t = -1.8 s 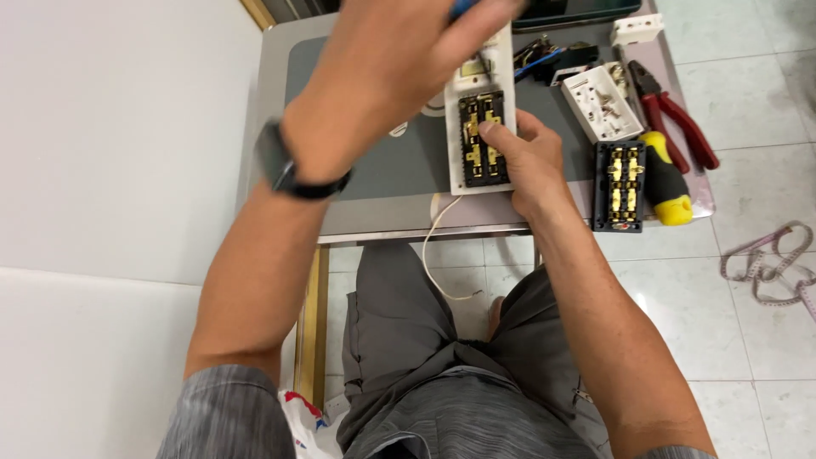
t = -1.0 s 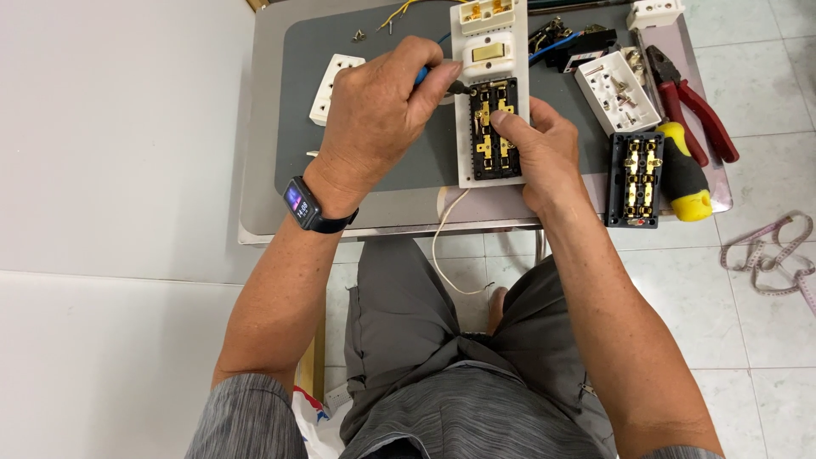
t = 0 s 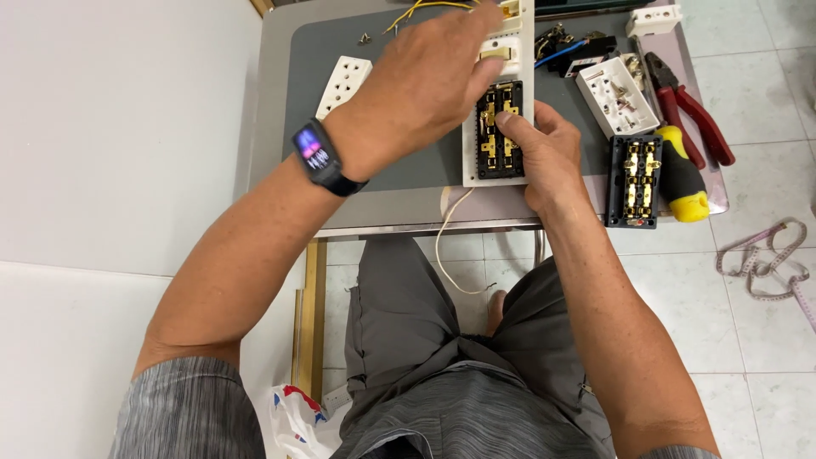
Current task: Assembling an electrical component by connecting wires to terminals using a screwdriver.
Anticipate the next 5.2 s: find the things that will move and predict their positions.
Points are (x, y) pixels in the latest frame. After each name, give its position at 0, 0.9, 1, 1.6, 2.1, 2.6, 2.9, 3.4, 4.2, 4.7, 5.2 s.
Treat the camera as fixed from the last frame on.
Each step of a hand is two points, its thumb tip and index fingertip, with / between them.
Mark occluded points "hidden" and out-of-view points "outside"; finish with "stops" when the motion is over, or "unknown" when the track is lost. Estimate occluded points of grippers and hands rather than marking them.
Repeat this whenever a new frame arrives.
white switch panel with black socket block: (498, 87) (502, 103) (502, 95) (500, 90) (496, 91) (496, 88) (496, 85) (500, 87) (512, 98) stops
black screwdriver with blue cap: hidden hidden hidden (464, 81) (433, 62) (404, 43) (388, 33) (405, 60) (478, 188) (483, 181) (465, 178)
left hand: (474, 60)/(483, 35) (492, 83)/(488, 77) (485, 73)/(478, 73) (467, 63)/(450, 54) (449, 83)/(437, 81) (445, 73)/(422, 79) (381, 52)/(377, 44) (387, 73)/(390, 71) (494, 204)/(498, 191) (502, 194)/(504, 189) (498, 184)/(482, 193)

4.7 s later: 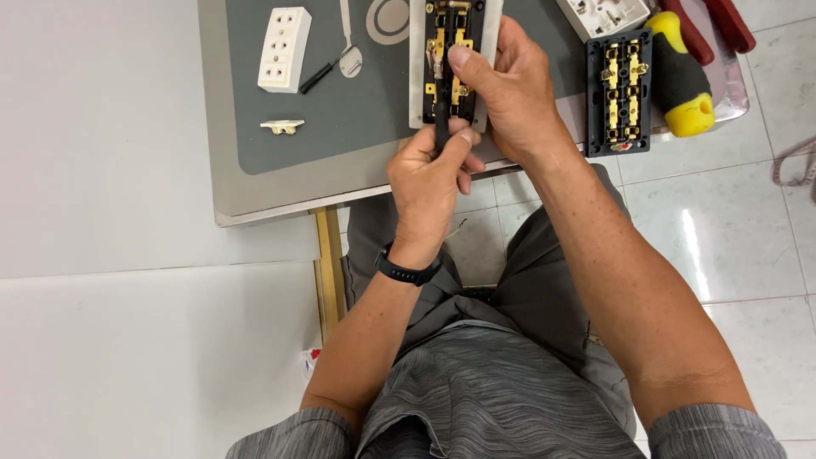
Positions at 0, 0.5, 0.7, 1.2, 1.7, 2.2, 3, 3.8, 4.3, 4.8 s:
white switch panel with black socket block: (455, 18) (448, 15) (423, 28) (395, 43) (342, 57) (391, 32) (370, 38) (391, 70) (397, 75) (399, 77)
black screwdriver with blue cap: (441, 125) (419, 125) (421, 127) (367, 130) (424, 52) (449, 225) (452, 37) outside (483, 18) (463, 115)
left hand: (464, 136)/(468, 130) (457, 125)/(441, 138) (456, 130)/(437, 156) (378, 121)/(393, 139) (428, 62)/(441, 83) (454, 84)/(382, 18) (390, 118)/(328, 29) (437, 121)/(366, 74) (446, 144)/(384, 91) (432, 169)/(407, 112)
right hand: (459, 60)/(459, 27) (452, 60)/(450, 34) (439, 69)/(436, 49) (415, 60)/(444, 72) (460, 111)/(452, 68) (428, 241)/(413, 226) (432, 49)/(408, 53) outside (483, 26)/outside (470, 99)/(469, 82)

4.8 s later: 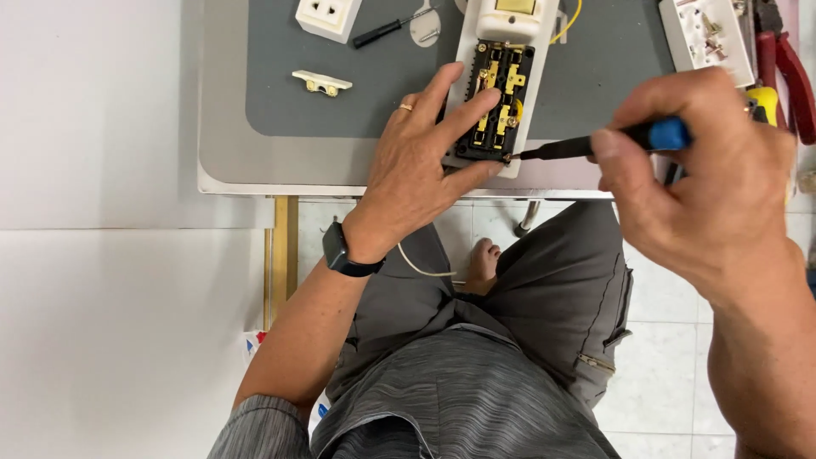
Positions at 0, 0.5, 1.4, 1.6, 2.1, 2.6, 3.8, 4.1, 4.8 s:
white switch panel with black socket block: (507, 48) (496, 50) (500, 48) (497, 49) (491, 53) (483, 56) (496, 62) stops
black screwdriver with blue cap: (599, 144) (584, 151) (550, 135) (562, 141) (551, 134) (538, 129) (547, 134) stops
left hand: (491, 170)/(494, 96) (500, 168)/(492, 95) (490, 167)/(489, 96) (486, 166)/(486, 97) (489, 167)/(482, 97) (490, 167)/(478, 99) (474, 184)/(486, 101) (474, 182)/(485, 102) (481, 180)/(484, 100)
right hand: (611, 124)/(637, 112) (601, 134)/(620, 133) (546, 130)/(580, 117) (566, 142)/(574, 129) (562, 125)/(589, 93) (547, 113)/(582, 93) (546, 106)/(611, 106) (554, 98)/(620, 109) (550, 130)/(582, 106)

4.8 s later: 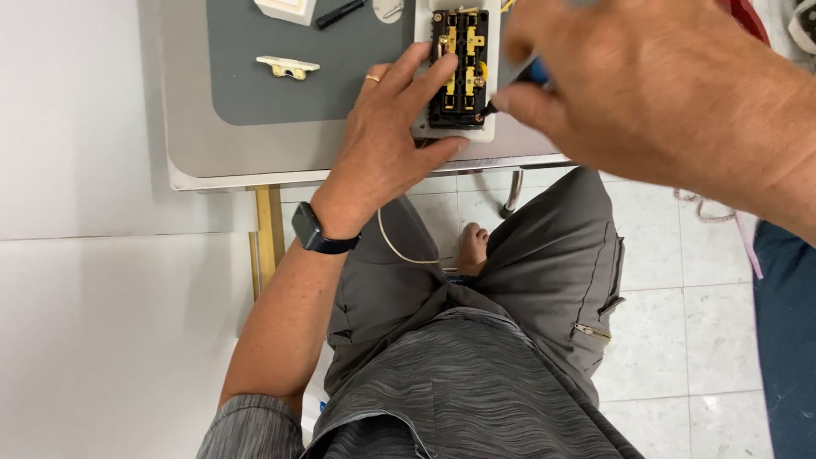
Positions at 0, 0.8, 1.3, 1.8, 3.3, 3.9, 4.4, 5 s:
white switch panel with black socket block: (460, 20) (448, 22) (452, 20) (451, 20) (457, 9) outside outside outside
black screwdriver with blue cap: (516, 88) (494, 91) (473, 106) (500, 91) outside outside outside outside
left hand: (455, 149)/(452, 65) (471, 121)/(455, 47) (482, 125)/(452, 51) (485, 131)/(451, 53) (497, 115)/(463, 39) (496, 106)/(463, 33) (499, 105)/(468, 32) (503, 108)/(473, 38)
right hand: (518, 85)/(547, 59) (502, 69)/(517, 68) (497, 87)/(481, 83) (508, 69)/(497, 45) outside outside outside outside

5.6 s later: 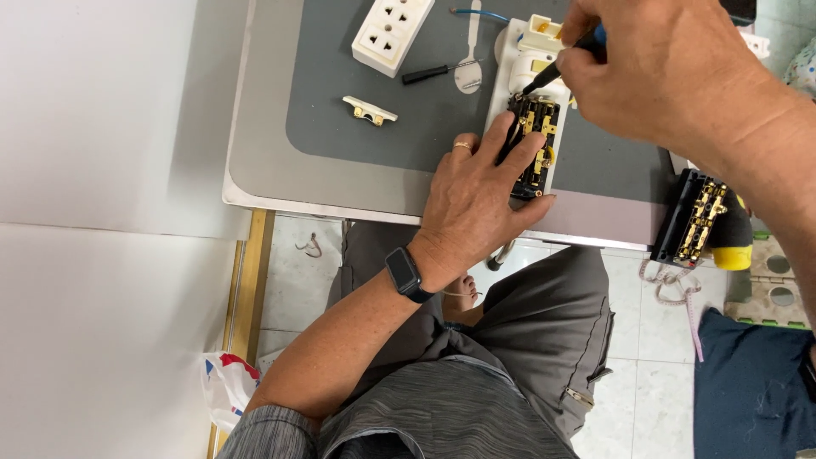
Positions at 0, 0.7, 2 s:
black screwdriver with blue cap: (564, 64) (558, 54) (568, 45)
right hand: (588, 46)/(584, 30) (567, 19)/(597, 40) (578, 14)/(601, 39)

